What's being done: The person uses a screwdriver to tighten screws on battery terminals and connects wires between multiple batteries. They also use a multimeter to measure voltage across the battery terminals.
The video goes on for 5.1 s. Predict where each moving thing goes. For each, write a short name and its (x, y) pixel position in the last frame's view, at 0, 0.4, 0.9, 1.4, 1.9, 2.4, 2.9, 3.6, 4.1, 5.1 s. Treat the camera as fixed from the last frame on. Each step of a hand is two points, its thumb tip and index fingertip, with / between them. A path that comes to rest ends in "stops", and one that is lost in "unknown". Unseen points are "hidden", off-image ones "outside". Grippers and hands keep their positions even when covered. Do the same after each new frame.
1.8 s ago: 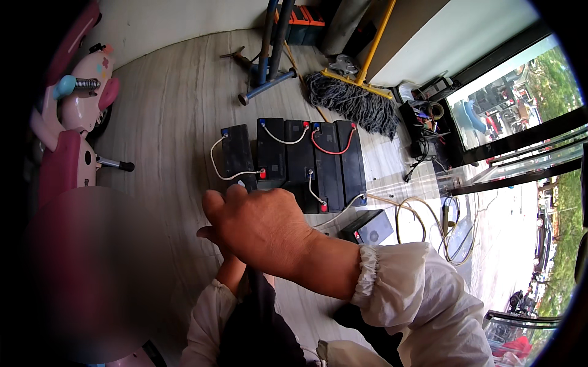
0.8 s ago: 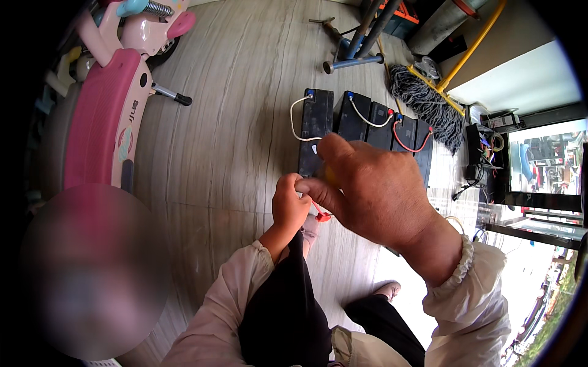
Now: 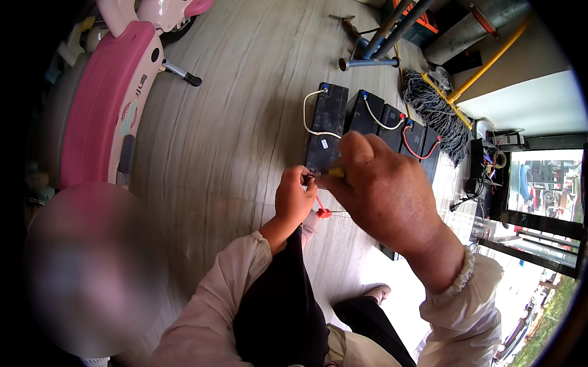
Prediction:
yellow and black screwdriver: (334, 171) (350, 169) (340, 176) (336, 171) hidden hidden hidden hidden (345, 173) (336, 162)
right hand: (338, 180)/(352, 154) (345, 184)/(358, 156) (337, 180)/(362, 159) (338, 188)/(356, 169) (318, 210)/(340, 180) (333, 187)/(356, 174) (331, 199)/(347, 174) (338, 190)/(361, 175) (330, 194)/(362, 173) (334, 170)/(353, 145)

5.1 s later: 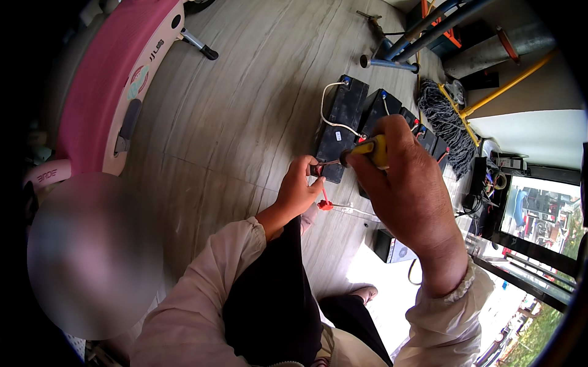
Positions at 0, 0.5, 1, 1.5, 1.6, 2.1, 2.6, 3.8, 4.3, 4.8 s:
yellow and black screwdriver: (358, 154) (354, 165) (353, 171) (369, 162) (357, 163) (363, 166) (354, 164) (361, 153) (367, 154) (348, 162)
left hand: (322, 177)/(315, 164) (321, 177)/(315, 164) (321, 178)/(317, 163) (322, 178)/(317, 165) (321, 179)/(315, 166) (321, 178)/(313, 168) (320, 178)/(313, 170) (320, 176)/(312, 169) (311, 164)/(309, 164) (279, 151)/(288, 147)
right hand: (355, 162)/(378, 140) (350, 174)/(381, 151) (346, 183)/(374, 161) (366, 167)/(399, 153) (355, 173)/(390, 157) (351, 180)/(390, 162) (349, 178)/(375, 151) (354, 122)/(360, 137) (363, 122)/(367, 140) (325, 145)/(344, 150)

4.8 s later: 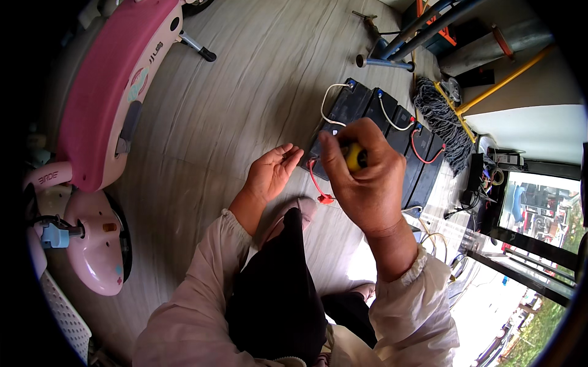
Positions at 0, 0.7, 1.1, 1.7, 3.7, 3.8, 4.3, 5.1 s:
yellow and black screwdriver: (347, 158) (361, 156) (410, 198) (451, 332) (441, 328) (444, 314) (491, 160) (475, 125)
small metal terminal screw: (312, 160) (314, 158) (310, 150) (400, 157) hidden hidden (414, 130) (415, 130)
left hand: (280, 150)/(288, 146) (286, 143)/(291, 138) (309, 154)/(314, 142) (391, 157)/(406, 148) (407, 155)/(406, 151) (405, 148)/(405, 142) (411, 133)/(411, 128) (412, 135)/(411, 128)
right hand: (326, 142)/(344, 147) (345, 130)/(355, 145) (442, 186)/(438, 200) (474, 330)/(465, 334) (446, 336)/(450, 330) (456, 320)/(453, 318) (503, 164)/(505, 163) (479, 130)/(486, 120)

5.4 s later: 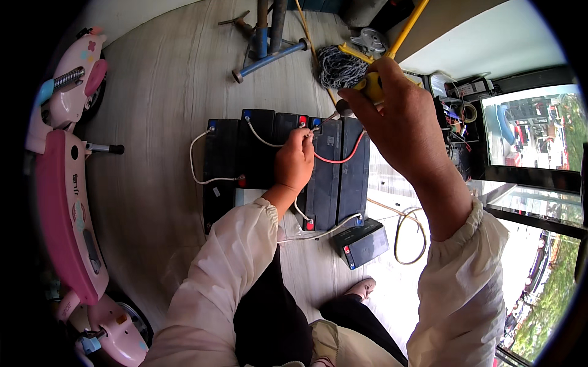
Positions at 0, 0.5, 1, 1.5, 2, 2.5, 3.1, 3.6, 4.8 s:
yellow and black screwdriver: (351, 103) (366, 95) (355, 104) (354, 100) stops
right hand: (350, 97)/(375, 79) (377, 74)/(394, 73) (358, 86)/(386, 86) (356, 84)/(379, 88) (360, 94)/(372, 76) (362, 88)/(369, 70) (360, 93)/(369, 75) (368, 91)/(373, 71) (359, 90)/(367, 65)

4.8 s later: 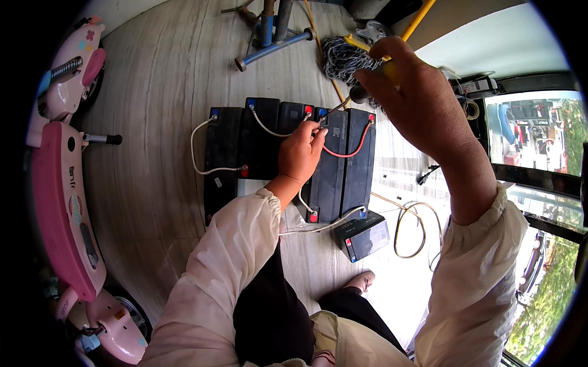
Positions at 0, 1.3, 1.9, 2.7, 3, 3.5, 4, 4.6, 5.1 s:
right hand: (370, 82)/(378, 57) (370, 83)/(385, 74) (367, 94)/(378, 74) (370, 87)/(392, 73) (367, 87)/(394, 78) (367, 83)/(380, 69) (373, 88)/(382, 64) (364, 88)/(383, 72) (364, 76)/(394, 74)

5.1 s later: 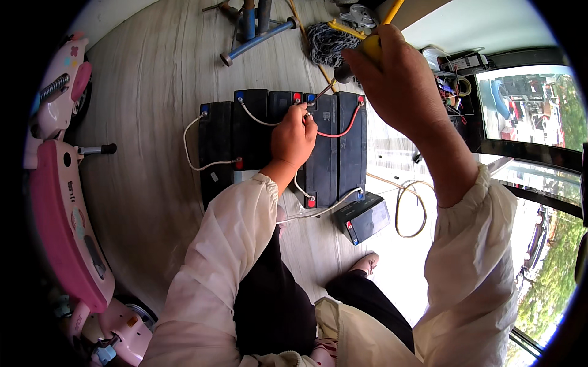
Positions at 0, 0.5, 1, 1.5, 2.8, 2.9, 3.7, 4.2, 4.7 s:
yellow and black screwdriver: (346, 71) (339, 66) (335, 74) (333, 71) (434, 327) (429, 339) outside outside outside
small metal terminal screw: (308, 116) (301, 114) (300, 119) (301, 119) (339, 273) (348, 303) outside outside outside
left hand: (310, 118)/(305, 110) (305, 116)/(302, 108) (302, 121)/(297, 118) (303, 119)/(298, 117) (345, 271)/(346, 261) (348, 305)/(348, 300) outside outside outside
right hand: (347, 57)/(377, 53) (336, 47)/(368, 50) (328, 68)/(349, 57) (333, 41)/(346, 47) (463, 329)/(455, 328) (455, 344)/(446, 341) outside outside outside

